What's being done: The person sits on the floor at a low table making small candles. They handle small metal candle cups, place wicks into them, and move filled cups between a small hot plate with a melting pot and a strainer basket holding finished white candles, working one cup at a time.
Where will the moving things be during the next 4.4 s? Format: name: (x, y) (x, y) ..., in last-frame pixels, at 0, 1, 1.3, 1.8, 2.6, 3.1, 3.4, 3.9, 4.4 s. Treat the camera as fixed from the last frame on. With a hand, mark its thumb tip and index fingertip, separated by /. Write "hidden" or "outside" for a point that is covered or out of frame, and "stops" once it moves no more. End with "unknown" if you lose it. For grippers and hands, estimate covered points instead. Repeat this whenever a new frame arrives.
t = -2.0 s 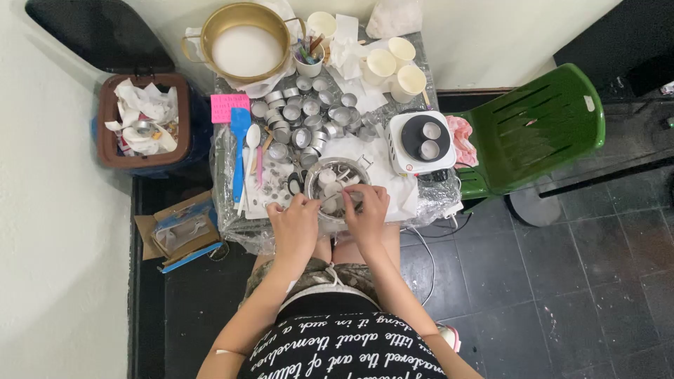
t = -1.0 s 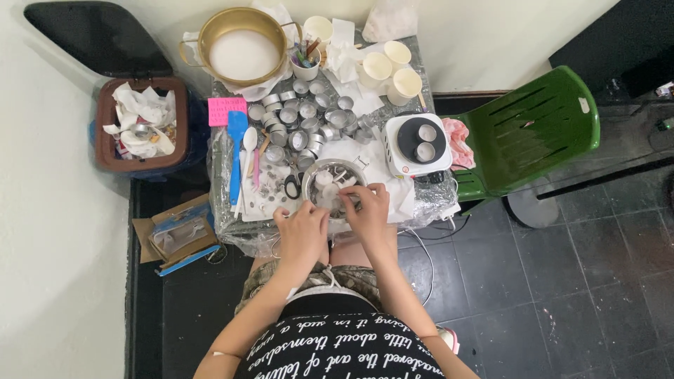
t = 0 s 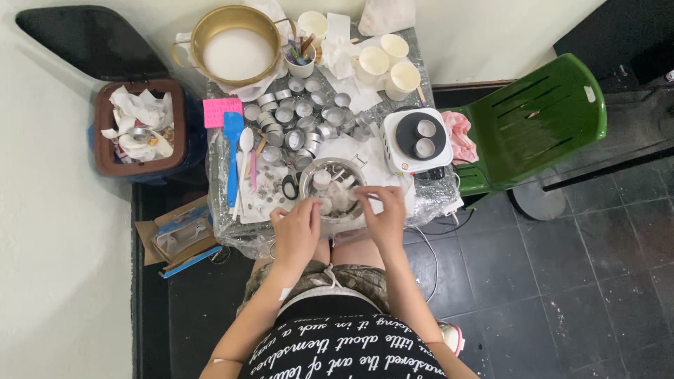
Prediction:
metal tweezers: (360, 194) (353, 201) (352, 195) (354, 190) (453, 162) (440, 140) (436, 138) (436, 138) (442, 148)
pink-handled metal pick: (316, 205) (321, 205) (312, 206) (311, 207) (300, 201) (314, 204) (314, 206) (314, 207) (367, 162)
left hand: (316, 207)/(318, 204) (328, 206)/(327, 207) (319, 205)/(320, 204) (317, 205)/(319, 204) (308, 197)/(313, 194) (320, 204)/(325, 201) (323, 205)/(327, 202) (323, 208)/(326, 203) (371, 166)/(378, 164)
right hand: (360, 196)/(361, 191) (351, 204)/(353, 197) (352, 198)/(352, 192) (352, 191)/(354, 185) (454, 163)/(465, 163) (435, 142)/(448, 137) (432, 141)/(442, 136) (430, 141)/(439, 136) (440, 149)/(449, 145)

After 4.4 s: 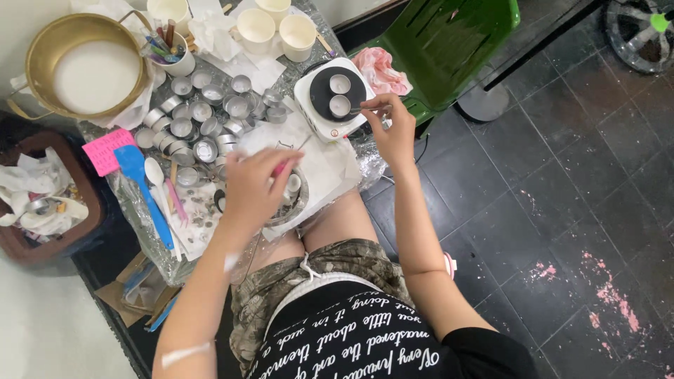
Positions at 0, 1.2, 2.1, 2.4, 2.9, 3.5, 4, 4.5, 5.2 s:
metal tweezers: (366, 108) (354, 108) (355, 106) (355, 105) (359, 109) (293, 182) (285, 188) stops
pink-handled metal pick: (289, 160) (328, 98) (315, 107) (319, 110) (277, 138) (244, 224) (259, 219) (257, 218) (264, 219)
left hand: (294, 163)/(301, 157) (333, 98)/(335, 103) (319, 106)/(325, 111) (325, 107)/(331, 112) (280, 136)/(290, 136) (245, 221)/(253, 212) (256, 225)/(263, 219) (252, 226)/(260, 219) (262, 228)/(268, 222)
right hand: (364, 110)/(372, 103) (355, 108)/(360, 103) (357, 105)/(362, 100) (355, 105)/(361, 100) (361, 109)/(370, 104) (304, 190)/(315, 190) (292, 196)/(286, 189) stops

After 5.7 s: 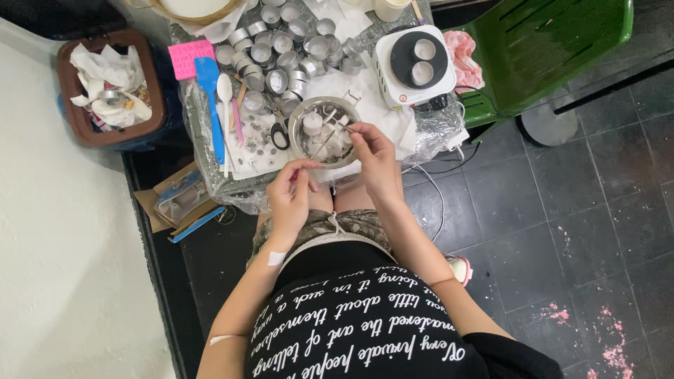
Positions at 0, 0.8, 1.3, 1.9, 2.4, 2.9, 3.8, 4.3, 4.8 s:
metal tweezers: (347, 128) (339, 134) (395, 123) (460, 53) (445, 52) (460, 73) (447, 94) stops
pink-handled metal pick: (311, 160) (298, 154) (299, 155) (294, 151) (294, 146) (315, 117) (406, 60) (413, 57) (407, 55)
left hand: (305, 169)/(313, 165) (296, 160)/(303, 153) (297, 157)/(306, 149) (295, 154)/(299, 144) (295, 148)/(300, 141) (316, 119)/(322, 110) (407, 57)/(404, 54) (414, 55)/(412, 53) (407, 51)/(403, 49)
right hand: (353, 135)/(350, 127) (344, 140)/(343, 131) (389, 124)/(397, 114) (458, 53)/(463, 48) (438, 55)/(444, 52) (461, 72)/(467, 69) (459, 97)/(456, 93) stops

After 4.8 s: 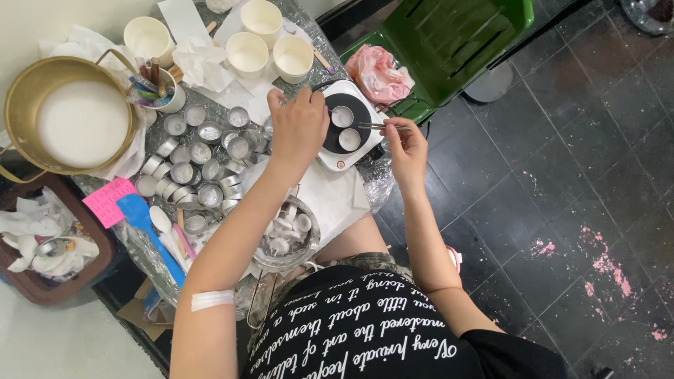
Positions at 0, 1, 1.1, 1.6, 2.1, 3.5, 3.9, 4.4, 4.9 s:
metal tweezers: (379, 126) (378, 129) (379, 128) (379, 129) (379, 129) (362, 131) (372, 131) stops
pink-handled metal pick: (325, 112) (335, 117) (331, 116) (336, 116) (333, 113) (332, 134) stops
left hand: (324, 107)/(319, 107) (333, 116)/(330, 117) (329, 117)/(324, 118) (333, 114)/(329, 114) (329, 112)/(326, 112) (329, 134)/(323, 138) (335, 137)/(331, 139) (334, 129)/(331, 131) (332, 129)/(327, 132)
right hand: (390, 126)/(387, 121) (388, 128)/(385, 123) (388, 127)/(386, 123) (389, 128)/(386, 123) (384, 132)/(386, 125) (361, 135)/(364, 127) (371, 133)/(375, 126) (372, 133)/(375, 127) (377, 134)/(379, 129)

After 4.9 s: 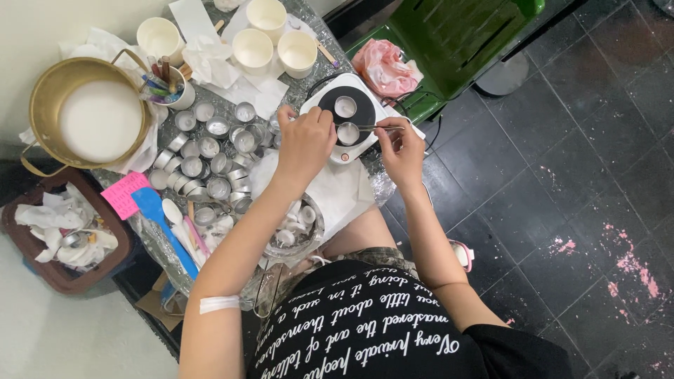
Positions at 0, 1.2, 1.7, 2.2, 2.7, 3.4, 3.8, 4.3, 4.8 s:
metal tweezers: (376, 128) (373, 130) (373, 130) (371, 127) (374, 121) (356, 108) (354, 107) (348, 120) (317, 184)
pink-handled metal pick: (334, 128) (334, 129) (336, 126) (340, 129) (333, 131) (279, 150) (264, 174) (240, 212) (253, 260)
small metal candle cup: (345, 106) (345, 106) (345, 106) (345, 106) (345, 106) (347, 105) (347, 106) (333, 114) (296, 197)
left hand: (332, 125)/(328, 128) (328, 129)/(325, 129) (332, 126)/(331, 126) (340, 129)/(334, 133) (328, 131)/(324, 133) (287, 149)/(285, 149) (268, 176)/(264, 175) (241, 212)/(238, 211) (255, 250)/(252, 250)
right hand: (378, 129)/(381, 124) (374, 131)/(377, 126) (373, 131)/(376, 125) (373, 129)/(377, 124) (376, 125)/(380, 119) (355, 109)/(358, 103) (355, 109)/(358, 104) (354, 119)/(355, 116) (318, 183)/(317, 181)

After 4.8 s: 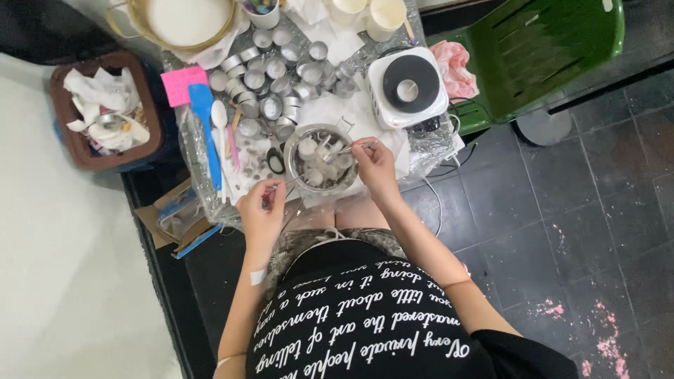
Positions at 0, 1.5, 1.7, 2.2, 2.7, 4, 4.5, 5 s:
metal tweezers: (353, 148) (355, 147) (354, 150) (365, 156) (361, 154) (327, 102) (297, 88) (431, 89)
pink-handled metal pick: (278, 195) (282, 200) (284, 198) (285, 193) (290, 191) (279, 178) (274, 179) (282, 176)
small metal candle cup: (330, 155) (334, 148) (335, 150) (343, 157) (339, 156) (307, 99) (294, 98) hidden
left hand: (283, 186)/(279, 185) (291, 192)/(288, 192) (292, 193)/(289, 194) (292, 190)/(291, 190) (297, 188)/(295, 188) (285, 177)/(279, 180) (281, 178)/(274, 180) (291, 176)/(285, 177)
right hand: (355, 147)/(354, 145) (365, 141)/(361, 145) (365, 145)/(361, 148) (375, 151)/(368, 153) (373, 148)/(367, 150) (329, 102)/(332, 99) (296, 87)/(299, 81) (440, 87)/(443, 84)

